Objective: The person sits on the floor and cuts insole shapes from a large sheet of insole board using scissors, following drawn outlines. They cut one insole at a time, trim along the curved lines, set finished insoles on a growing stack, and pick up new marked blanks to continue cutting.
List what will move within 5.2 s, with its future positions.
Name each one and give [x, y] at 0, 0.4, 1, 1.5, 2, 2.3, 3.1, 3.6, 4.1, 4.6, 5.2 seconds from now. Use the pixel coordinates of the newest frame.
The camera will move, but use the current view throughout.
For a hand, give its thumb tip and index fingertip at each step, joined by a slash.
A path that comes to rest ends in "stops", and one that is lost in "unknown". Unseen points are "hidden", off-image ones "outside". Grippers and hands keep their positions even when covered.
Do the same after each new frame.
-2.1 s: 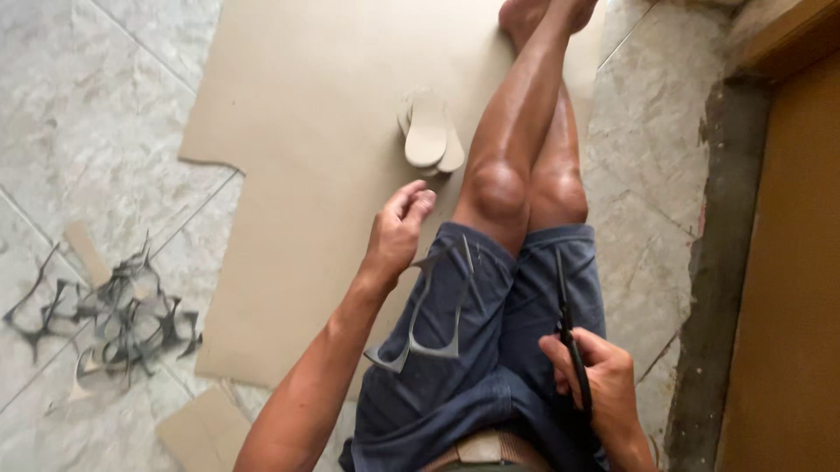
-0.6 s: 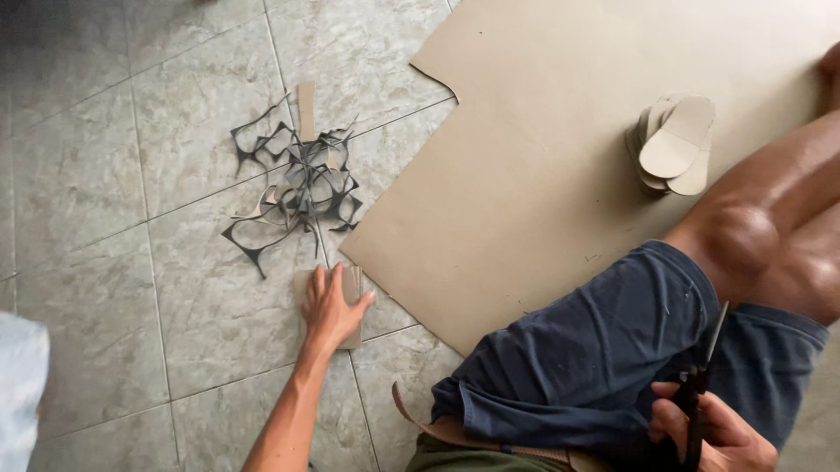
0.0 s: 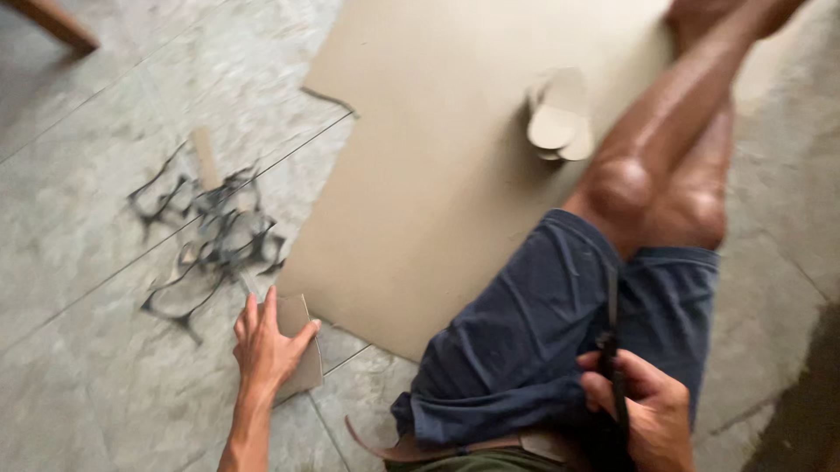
black scissors: [609, 347] [573, 363] [597, 358] [585, 377] [587, 390] [580, 397] [593, 419] [608, 430] [597, 410] stops
beige insole board piece: [291, 347] [552, 305] [552, 214] [577, 231] [583, 236] [580, 246] [575, 293] [582, 319] [587, 332] [577, 363] [556, 382]
left hand: [320, 326]/[271, 286] [569, 328]/[540, 233] [534, 266]/[537, 262] [558, 298]/[557, 316] [557, 307]/[546, 329] [555, 313]/[538, 334] [559, 327]/[551, 362] [578, 333]/[574, 364] [557, 301]/[555, 329] [564, 320]/[564, 345] [565, 340]/[573, 354]
right hand: [586, 378]/[585, 362] [536, 383]/[546, 362] [602, 378]/[569, 385] [578, 404]/[552, 348] [566, 421]/[556, 369] [544, 420]/[568, 406] [557, 401]/[564, 383] [573, 407]/[592, 376] [560, 406]/[567, 388] [567, 405]/[567, 397] [558, 411]/[570, 404]

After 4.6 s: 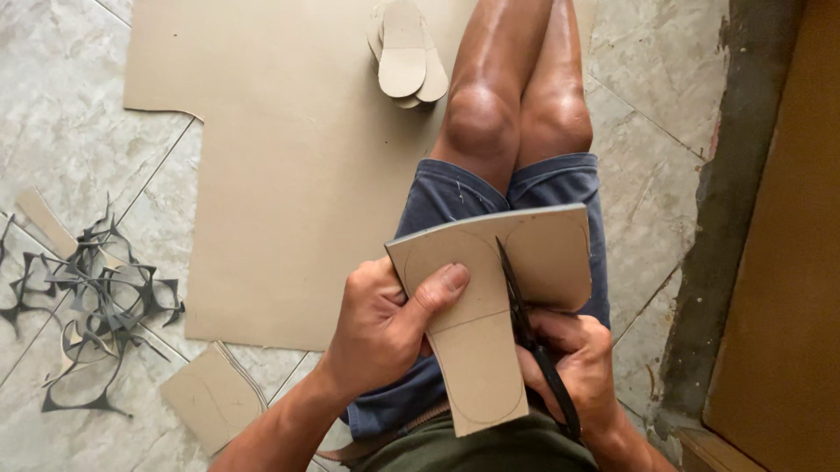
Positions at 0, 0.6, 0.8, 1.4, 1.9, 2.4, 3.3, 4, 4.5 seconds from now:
beige insole board piece: [470, 315] [457, 339] [456, 351] [421, 352] [420, 294] [400, 286] [407, 308] [396, 279] [394, 270]
beige insole board piece: hidden hidden hidden [529, 301] [528, 280] stops
left hand: [454, 274]/[467, 295] [461, 293]/[478, 300] [466, 301]/[482, 306] [459, 304]/[459, 316] [458, 277]/[483, 286] [440, 280]/[455, 282] [464, 300]/[483, 296] [456, 298]/[467, 296] [452, 309]/[458, 294]
right hand: [503, 340]/[503, 331] [494, 350]/[504, 338] [499, 356]/[501, 333] [504, 375]/[506, 357] [507, 356]/[492, 320] [499, 370]/[492, 331] [529, 381]/[501, 327] [524, 387]/[493, 325] [527, 404]/[499, 347]

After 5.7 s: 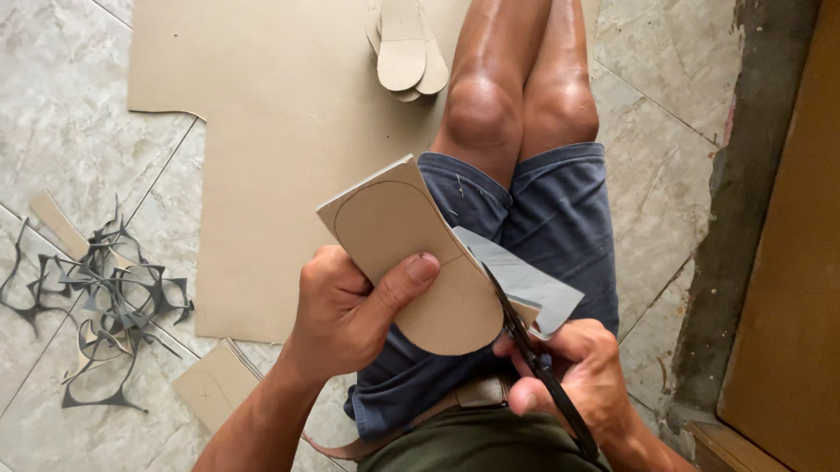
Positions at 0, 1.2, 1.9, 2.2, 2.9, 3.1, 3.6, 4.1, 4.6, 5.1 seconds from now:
black scissors: [525, 347] [539, 368] [550, 372] [564, 400] [543, 371] [547, 364] [532, 345] [531, 342] [530, 339] [525, 329]
beige insole board piece: [415, 258] [456, 298] [470, 313] [484, 333] [482, 347] [495, 357] [480, 370] [458, 369] [437, 366] [406, 303]
left hand: [426, 264]/[435, 271] [462, 290]/[478, 298] [464, 289]/[475, 282] [474, 302]/[485, 288] [468, 305]/[488, 293] [482, 317]/[501, 302] [478, 323]/[501, 312] [475, 324]/[498, 325] [460, 330]/[488, 327] [480, 295]/[484, 298]
right hand: [512, 405]/[507, 345] [504, 368]/[509, 344] [508, 379]/[506, 344] [509, 368]/[514, 309] [494, 375]/[500, 351] [503, 376]/[506, 311] [513, 362]/[497, 320] [509, 372]/[502, 339] [512, 377]/[519, 359] [501, 362]/[492, 323]

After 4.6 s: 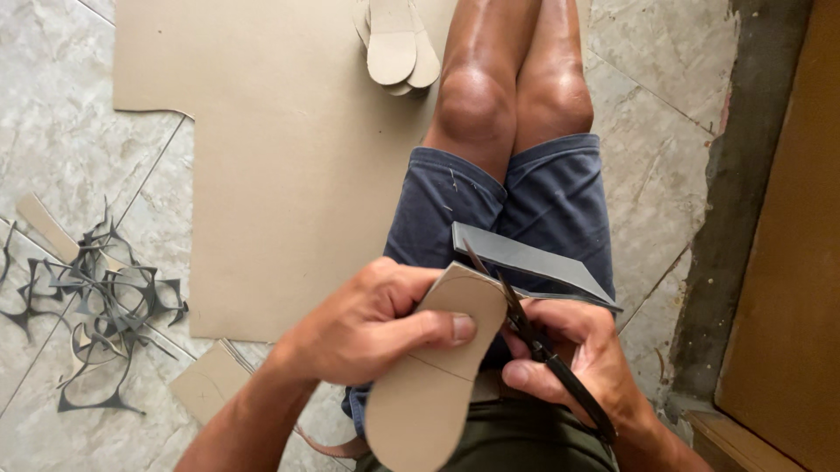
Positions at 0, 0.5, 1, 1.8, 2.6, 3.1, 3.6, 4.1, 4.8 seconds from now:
black scissors: [528, 334] [523, 324] [522, 326] [526, 333] [523, 332] [526, 338] [570, 316] [563, 301] [553, 281]
beige insole board piece: [434, 364] [402, 303] [397, 303] [393, 294] [388, 274] [387, 265] [489, 312] [499, 289] [489, 264]
left hand: [457, 328]/[484, 323] [476, 293]/[480, 295] [449, 284]/[470, 293] [451, 296]/[459, 311] [447, 300]/[448, 303] [441, 300]/[427, 309] [470, 284]/[456, 223] [459, 296]/[451, 234] [476, 295]/[484, 265]
right hand: [510, 373]/[517, 354] [498, 358]/[490, 319] [511, 365]/[489, 324] [527, 377]/[487, 311] [522, 390]/[512, 345] [506, 388]/[518, 351] [518, 353]/[513, 329] [530, 327]/[507, 315] [511, 301]/[507, 286]

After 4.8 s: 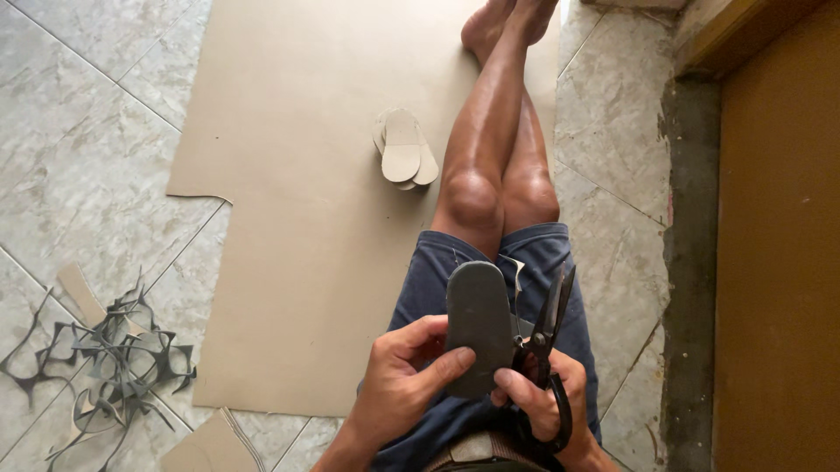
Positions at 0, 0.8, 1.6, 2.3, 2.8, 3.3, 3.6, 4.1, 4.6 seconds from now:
black scissors: [541, 351] [520, 329] [512, 325] [520, 323] [562, 359] [546, 351] [550, 355] [542, 416] [532, 415]
beige insole board piece: [479, 328] [487, 358] [430, 303] [407, 141] stops
beige insole board piece: [522, 330] [522, 330] [522, 330] [522, 330] [501, 344] [456, 327] [448, 334] [459, 374] [453, 379]
left hand: [468, 357]/[476, 330] [489, 368]/[442, 279] [408, 319]/[423, 269] [454, 176]/[415, 133] [484, 359]/[505, 324] [474, 344]/[477, 318] [442, 308]/[446, 290] [460, 329]/[475, 330] [456, 343]/[471, 341]
right hand: [503, 371]/[499, 357] [523, 374]/[485, 371] [513, 340]/[486, 356] [507, 345]/[487, 351] [537, 401]/[534, 344] [514, 373]/[514, 350] [537, 383]/[527, 395] [492, 401]/[482, 340] [485, 422]/[485, 393]

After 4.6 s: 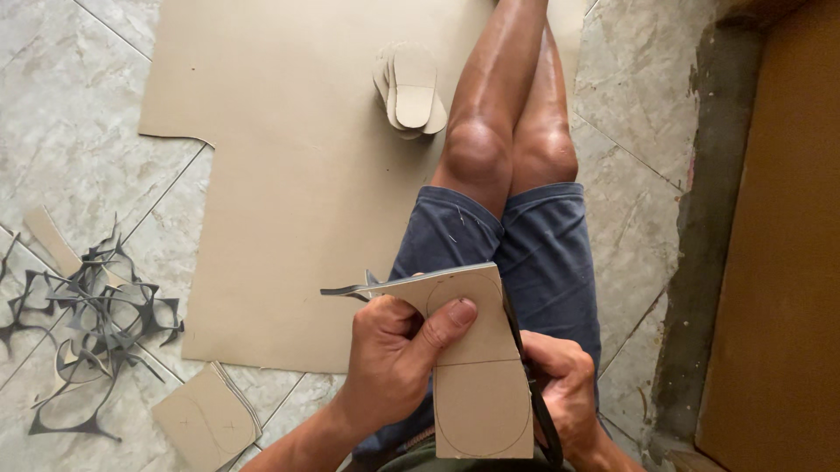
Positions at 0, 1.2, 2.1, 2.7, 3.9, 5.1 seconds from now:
black scissors: [533, 380] [515, 369] [528, 357] [523, 359] [515, 362] [519, 378]
beige insole board piece: [475, 362] [448, 379] [437, 311] [422, 328] [422, 295] [445, 260]
left hand: [463, 310]/[478, 307] [461, 332]/[475, 340] [444, 254]/[464, 280] [462, 324]/[485, 333] [454, 333]/[459, 340] [438, 302]/[445, 323]
right hand: [485, 386]/[485, 357] [487, 394]/[484, 376] [510, 389]/[497, 367] [519, 394]/[483, 330] [521, 414]/[491, 347] [508, 422]/[493, 370]

